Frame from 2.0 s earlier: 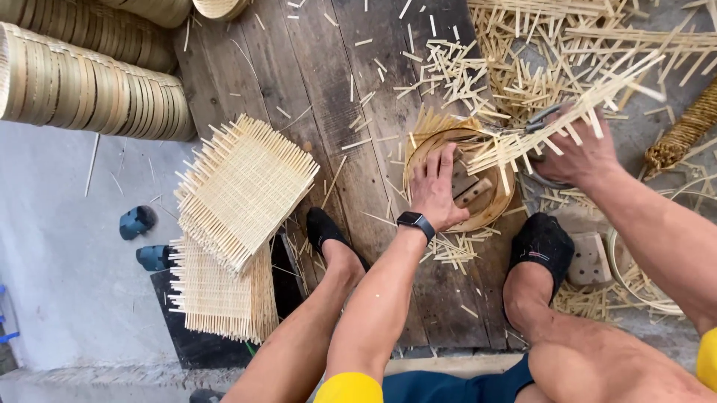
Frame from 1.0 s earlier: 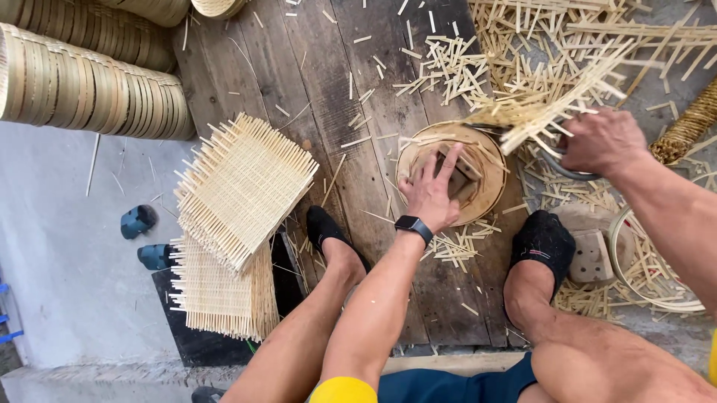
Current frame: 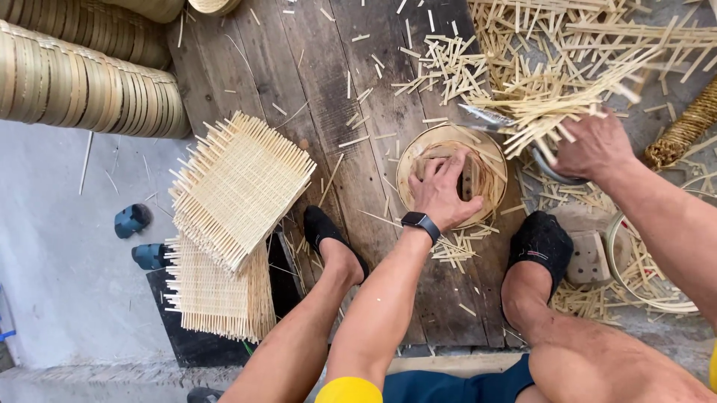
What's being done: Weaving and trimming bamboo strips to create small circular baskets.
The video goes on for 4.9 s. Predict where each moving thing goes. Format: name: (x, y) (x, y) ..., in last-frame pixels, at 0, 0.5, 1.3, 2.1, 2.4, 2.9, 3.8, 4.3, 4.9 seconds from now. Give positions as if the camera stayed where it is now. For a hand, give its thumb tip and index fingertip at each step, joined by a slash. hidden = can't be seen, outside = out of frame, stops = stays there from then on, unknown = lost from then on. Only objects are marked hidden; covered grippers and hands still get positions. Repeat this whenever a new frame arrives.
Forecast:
large metal scissors: (529, 137) (523, 140) (636, 96) stops
round wooden mold with block handle: (454, 176) (454, 181) (456, 195) (456, 190) (461, 194) (457, 172) (476, 178) (457, 200) (551, 192)
small round woven bamboo basket: (450, 177) (452, 182) (457, 195) (457, 190) (462, 194) (458, 173) (461, 167) (447, 183) (426, 200)
woven bamboo edge offcut: (566, 103) (550, 99) hidden hidden hidden hidden hidden hidden hidden
left hand: (477, 204)/(467, 149) (461, 213)/(480, 184) (449, 144)/(440, 140) (407, 188)/(403, 190) (411, 189)/(407, 189) (446, 217)/(448, 211) (440, 201)/(433, 194) (421, 172)/(427, 174) (388, 216)/(390, 218)
right hand: (553, 148)/(566, 126) (539, 153)/(569, 135) (502, 172)/(510, 171) (656, 42)/(639, 41) (506, 194)/(518, 187) (492, 201)/(491, 207) (460, 204)/(523, 148) (450, 219)/(476, 167) (575, 202)/(592, 150)

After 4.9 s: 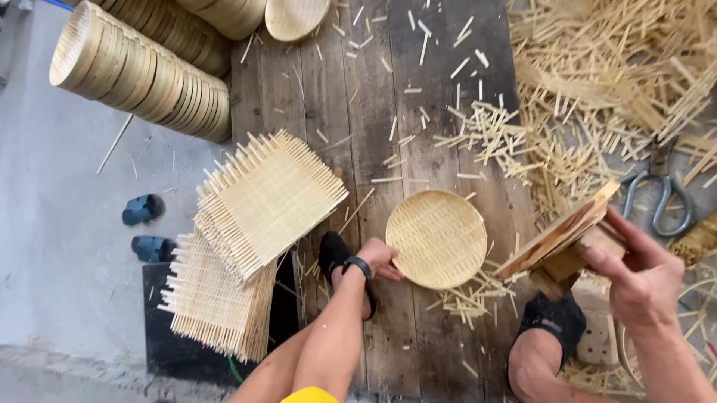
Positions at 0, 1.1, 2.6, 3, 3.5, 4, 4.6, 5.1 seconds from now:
round wooden mold with block handle: (566, 241) (462, 222) hidden hidden hidden hidden hidden hidden
woven bamboo mat: (272, 201) (251, 186) (475, 209) stops
thin bamboo hoop: hidden hidden (709, 335) (594, 172) (506, 203) (468, 167) (538, 309) (474, 173)
left hand: (397, 246)/(398, 249) (279, 189)/(280, 188) (377, 197)/(346, 188) (459, 163)/(473, 157) (414, 170)/(431, 186) (386, 152)/(405, 159) (397, 163)/(437, 228) (369, 164)/(395, 174)
right hand: (588, 252)/(604, 211) (514, 228)/(518, 222) (700, 334)/(702, 329) outside (605, 139)/(612, 178) (483, 264)/(479, 235) (457, 219)/(453, 220) (584, 123)/(556, 153)

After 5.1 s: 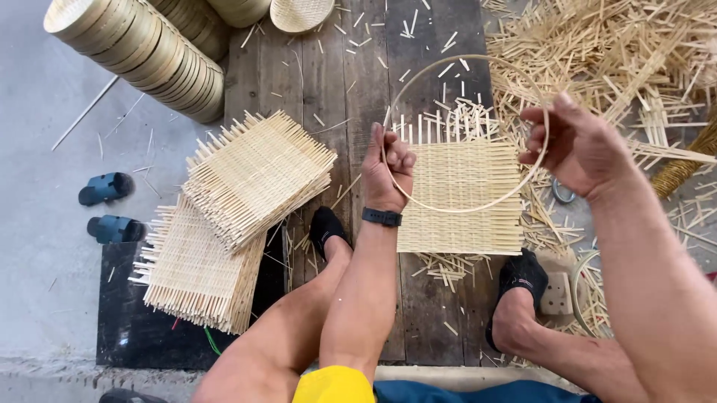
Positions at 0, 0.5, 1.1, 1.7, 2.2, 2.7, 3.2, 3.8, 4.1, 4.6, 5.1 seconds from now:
woven bamboo mat: (454, 193) (454, 193) (454, 193) (454, 193) (454, 193) (441, 184) (445, 168) (441, 164) (442, 176) (443, 181) (456, 189)
thin bamboo hoop: (466, 134) (460, 163) (454, 153) (442, 189) (445, 191) (441, 195) (446, 191) (440, 189) (439, 197) (439, 202) (452, 201)
left hand: (372, 126)/(393, 138) (384, 121)/(384, 145) (373, 143)/(385, 160) (393, 191)/(389, 186) (395, 196)/(390, 193) (392, 202)/(387, 198) (435, 148)/(433, 139) (425, 145)/(423, 149) (424, 148)/(418, 158) (388, 170)/(382, 170) (420, 166)/(400, 152)
right hand: (552, 93)/(530, 118) (528, 116)/(533, 156) (528, 123)/(527, 153) (488, 183)/(491, 175) (492, 180)/(497, 173) (490, 182)/(494, 175) (417, 233)/(421, 190) (438, 154)/(438, 142) (443, 151)/(441, 156) (398, 164)/(412, 165) (475, 130)/(473, 135)

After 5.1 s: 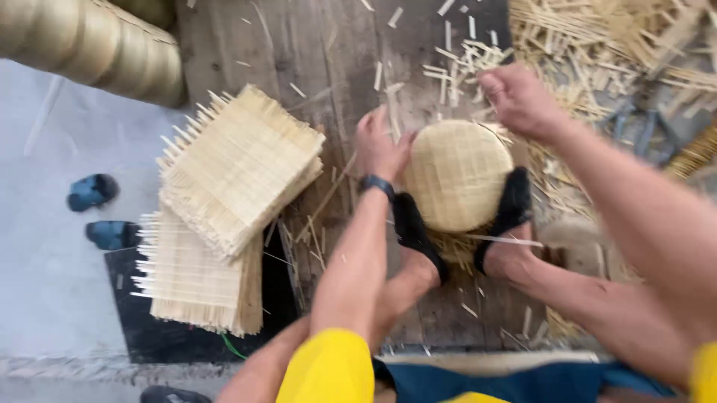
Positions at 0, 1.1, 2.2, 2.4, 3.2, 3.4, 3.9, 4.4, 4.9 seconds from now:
large metal scissors: (639, 121) (611, 141) (543, 138) (537, 131) (532, 128) (537, 134) (537, 130) (517, 130) (528, 131)
round wooden mold with block handle: hidden (454, 147) (475, 158) (476, 157) (474, 159) (471, 158) (464, 171) (463, 156) (471, 155)
woven bamboo mat: (457, 176) (468, 143) (479, 159) (480, 158) (477, 156) (474, 155) (466, 166) (466, 153) (477, 151)
woven bamboo edge offcut: hidden hidden hidden hidden (466, 121) (465, 124) (490, 135) (504, 141) (523, 151)
left hand: (415, 139)/(390, 124) (477, 163)/(445, 108) (484, 180)/(470, 120) (480, 186)/(480, 123) (496, 171)/(474, 142) (486, 180)/(477, 145) (470, 196)/(482, 161) (487, 169)/(430, 131) (475, 184)/(456, 121)
right hand: (477, 95)/(476, 97) (599, 162)/(599, 159) (564, 139)/(579, 140) (542, 141)/(570, 122) (544, 139)/(569, 117) (558, 138)/(573, 138) (545, 139)/(565, 122) (550, 145)/(558, 116) (538, 140)/(563, 122)

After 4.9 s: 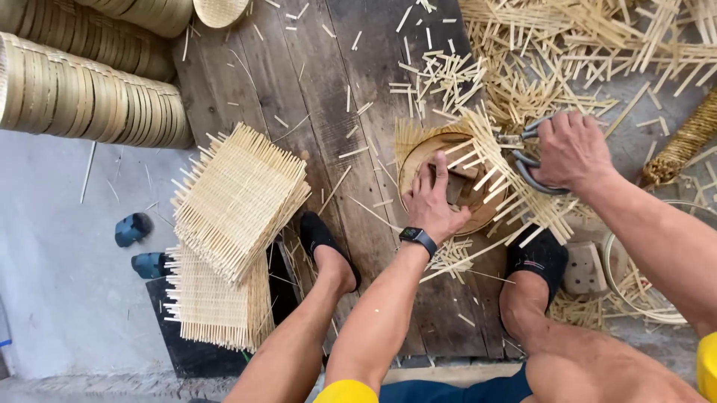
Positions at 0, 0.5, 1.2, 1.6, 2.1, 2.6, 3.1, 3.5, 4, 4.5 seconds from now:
large metal scissors: (524, 148) (527, 153) (521, 149) (519, 157) (638, 102) (653, 110) stops
round wooden mold with block handle: (454, 181) (449, 188) (455, 191) (451, 195) (443, 186) (456, 202) (459, 195) (460, 183) (456, 167) (459, 171)
woven bamboo mat: (453, 180) (448, 186) (454, 191) (449, 195) (443, 186) (457, 202) (461, 196) (461, 185) (457, 168) (461, 172)
woven bamboo edge offcut: (510, 174) (509, 175) (529, 162) (510, 176) (525, 167) hidden hidden hidden hidden hidden
left hand: (463, 208)/(433, 150) (453, 215)/(439, 153) (471, 216)/(468, 168) (458, 226)/(472, 187) (449, 179)/(416, 162) (446, 155)/(437, 148) (465, 137)/(456, 133) (417, 163)/(413, 164) (423, 211)/(435, 207) (429, 205)/(433, 204)
right hand: (533, 157)/(560, 136) (541, 152)/(560, 139) (543, 141)/(555, 130) (525, 162)/(548, 134) (612, 139)/(681, 116) (581, 117)/(596, 92) (506, 170)/(510, 169) (513, 178)/(517, 181) (499, 198)/(495, 200) (498, 199)/(509, 193)

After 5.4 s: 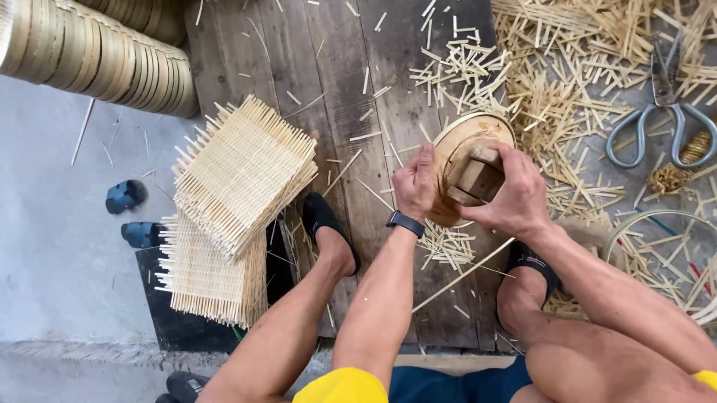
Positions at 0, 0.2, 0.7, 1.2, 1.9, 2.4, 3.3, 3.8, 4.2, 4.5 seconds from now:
round wooden mold with block handle: (475, 170) (467, 172) (465, 176) (460, 195) (551, 165) (549, 163) (466, 176) (441, 173) (442, 165) hidden
woven bamboo mat: (468, 165) (462, 166) (460, 172) (457, 191) (453, 196) (447, 192) hidden hidden hidden hidden
woven bamboo mat: (244, 174) (244, 174) (244, 174) (244, 174) (244, 174) (244, 174) (244, 174) (233, 168) (283, 86) (441, 159)
left hand: (427, 147)/(433, 151) (420, 161)/(424, 154) (409, 151)/(415, 153) (404, 173)/(414, 183) (410, 214)/(406, 213) (420, 230)/(417, 230) (423, 175)/(415, 170) (276, 184)/(264, 174) (327, 160)/(333, 142) (440, 229)/(433, 204)
right hand: (463, 201)/(491, 144) (456, 206)/(486, 150) (457, 204)/(481, 146) (451, 224)/(472, 167) (571, 176)/(604, 135) (565, 178)/(597, 138) (527, 166)/(506, 167) (495, 183)/(489, 190) (536, 140)/(514, 141) (500, 169)/(501, 157)

